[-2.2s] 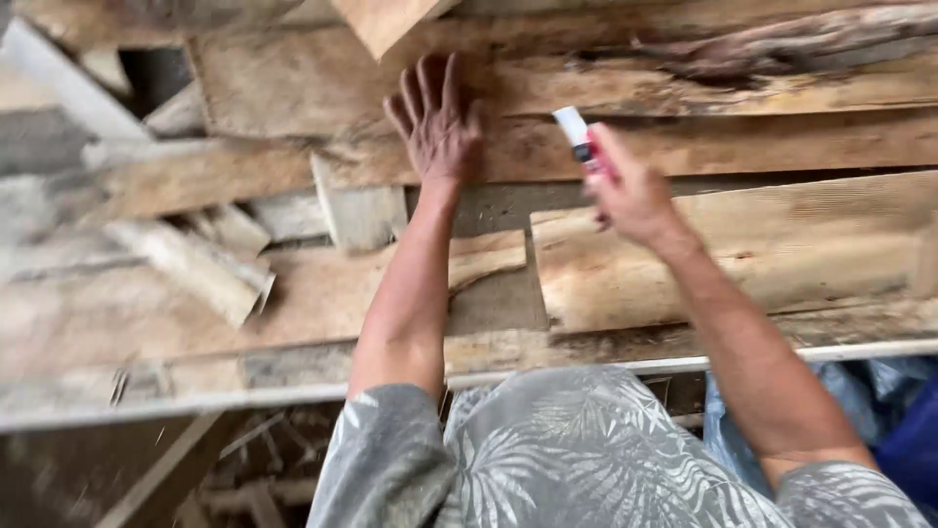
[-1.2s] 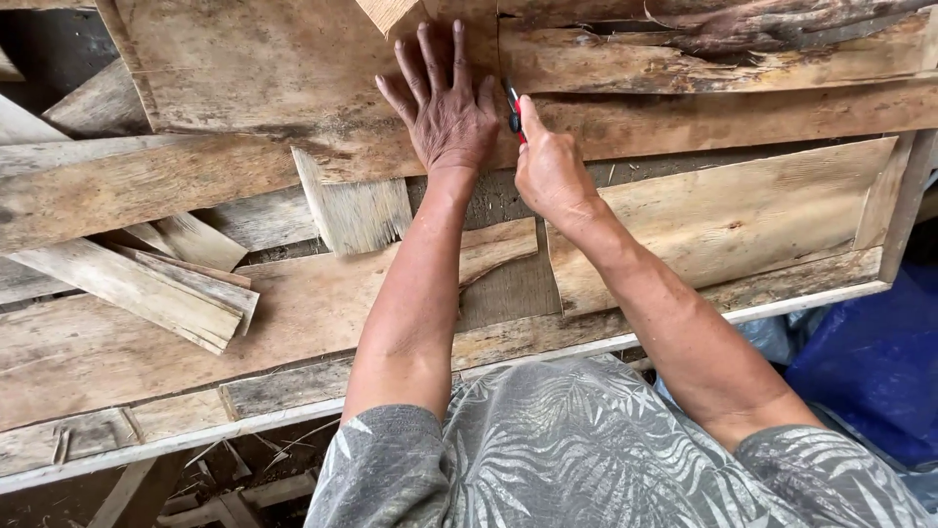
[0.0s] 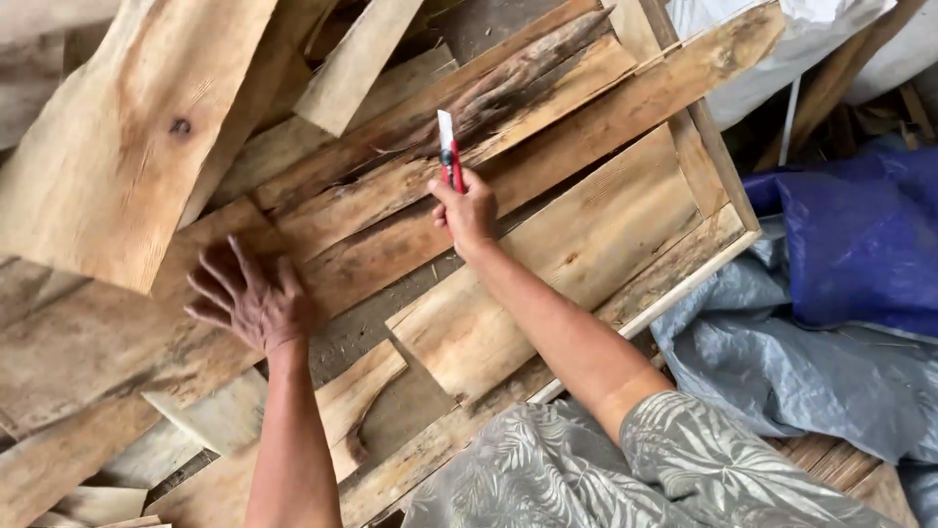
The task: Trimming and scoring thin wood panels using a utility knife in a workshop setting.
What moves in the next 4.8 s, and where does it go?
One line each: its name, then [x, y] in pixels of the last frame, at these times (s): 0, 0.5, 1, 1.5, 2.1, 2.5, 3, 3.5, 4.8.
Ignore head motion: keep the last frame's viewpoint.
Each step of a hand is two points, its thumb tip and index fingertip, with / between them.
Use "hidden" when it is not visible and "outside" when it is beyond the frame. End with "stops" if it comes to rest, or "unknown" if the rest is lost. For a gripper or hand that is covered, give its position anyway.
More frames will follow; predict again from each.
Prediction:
red utility knife: [451, 158] [569, 90] [540, 288] outside [465, 318] [520, 246] [530, 201] [716, 186] [548, 199]
dark-streaked veneer strip: [454, 132] [538, 111] [472, 280] outside outside outside stops
long L-shaped veneer sheet: [242, 315] [242, 315] [242, 315] [242, 315] [242, 315] [242, 315] [283, 307] [253, 264] [344, 294]
left hand: [283, 254]/[226, 232] [272, 265]/[223, 242] [227, 433]/[281, 370] outside outside outside [314, 366]/[258, 347] [223, 353]/[236, 322] [359, 328]/[343, 332]
right hand: [432, 180]/[440, 178] [527, 119]/[540, 108] [493, 305]/[505, 295] outside [447, 345]/[448, 342] [495, 261]/[503, 248] [504, 220]/[513, 210] [648, 175]/[680, 149] [543, 228]/[541, 211]

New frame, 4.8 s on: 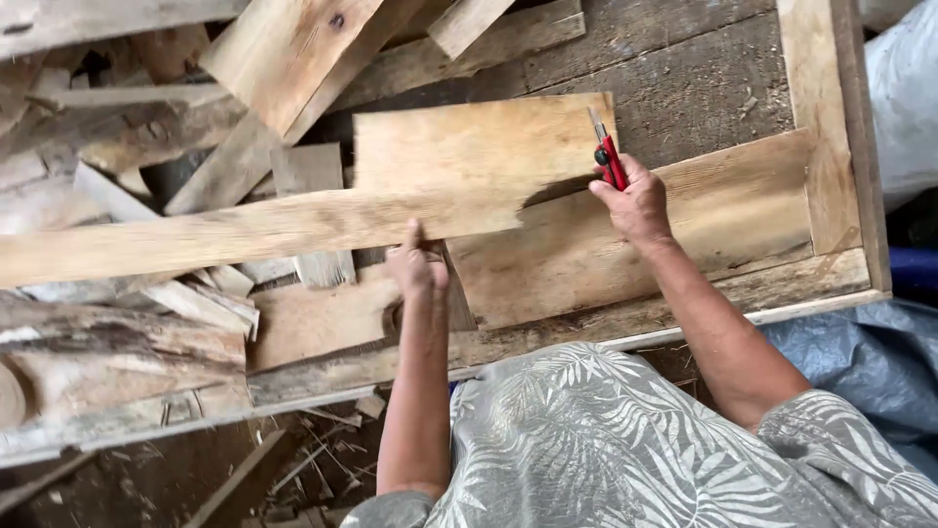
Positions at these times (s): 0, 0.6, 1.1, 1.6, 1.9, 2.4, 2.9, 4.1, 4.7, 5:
red utility knife: [608, 155] [597, 162] [644, 94] [693, 105] [783, 32] [774, 100] [804, 79] [799, 67] [792, 66] [807, 57]
long L-shaped veneer sheet: [410, 188] [427, 210] [401, 175] [437, 187] [496, 160] [512, 125] [538, 115] [535, 121] [525, 118] [524, 113]
left hand: [415, 224]/[404, 225] [415, 245]/[416, 254] [326, 216]/[322, 223] [356, 202]/[358, 208] [410, 191]/[414, 203] [434, 140]/[428, 161] [458, 129]/[453, 151] [486, 129]/[476, 142] [520, 147]/[504, 148] [522, 146]/[509, 143]
right hand: [594, 183]/[597, 165] [596, 179]/[592, 151] [617, 124]/[627, 119] [659, 126]/[668, 123] [743, 66]/[760, 52] [749, 120]/[761, 107] [780, 109]/[787, 96] [766, 102]/[780, 87] [767, 102]/[776, 87] [772, 97]/[784, 84]

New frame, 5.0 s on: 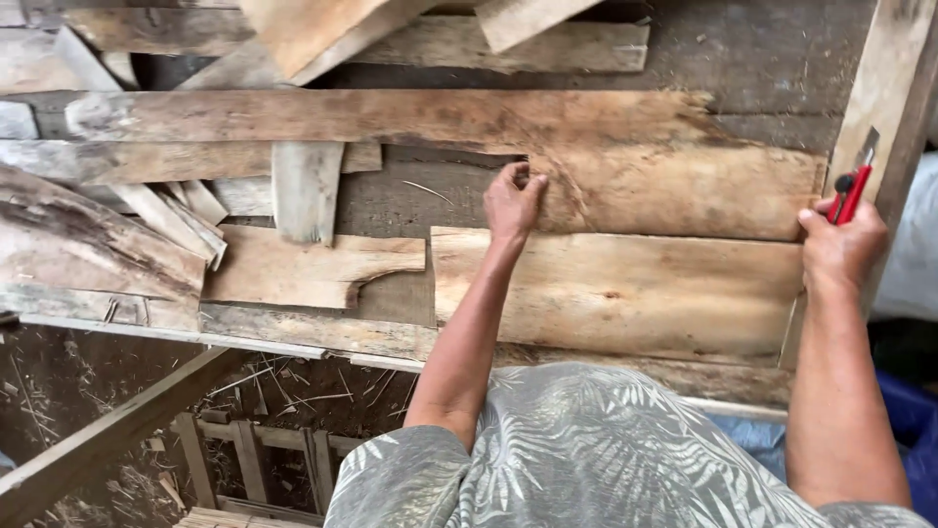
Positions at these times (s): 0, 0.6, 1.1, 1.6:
red utility knife: [853, 186] [834, 192] [820, 197] [551, 244]
long L-shaped veneer sheet: [557, 142] [574, 125] [523, 128] [272, 215]
left hand: [544, 176]/[531, 166] [556, 164]/[543, 139] [494, 178]/[476, 153] [267, 242]/[235, 228]

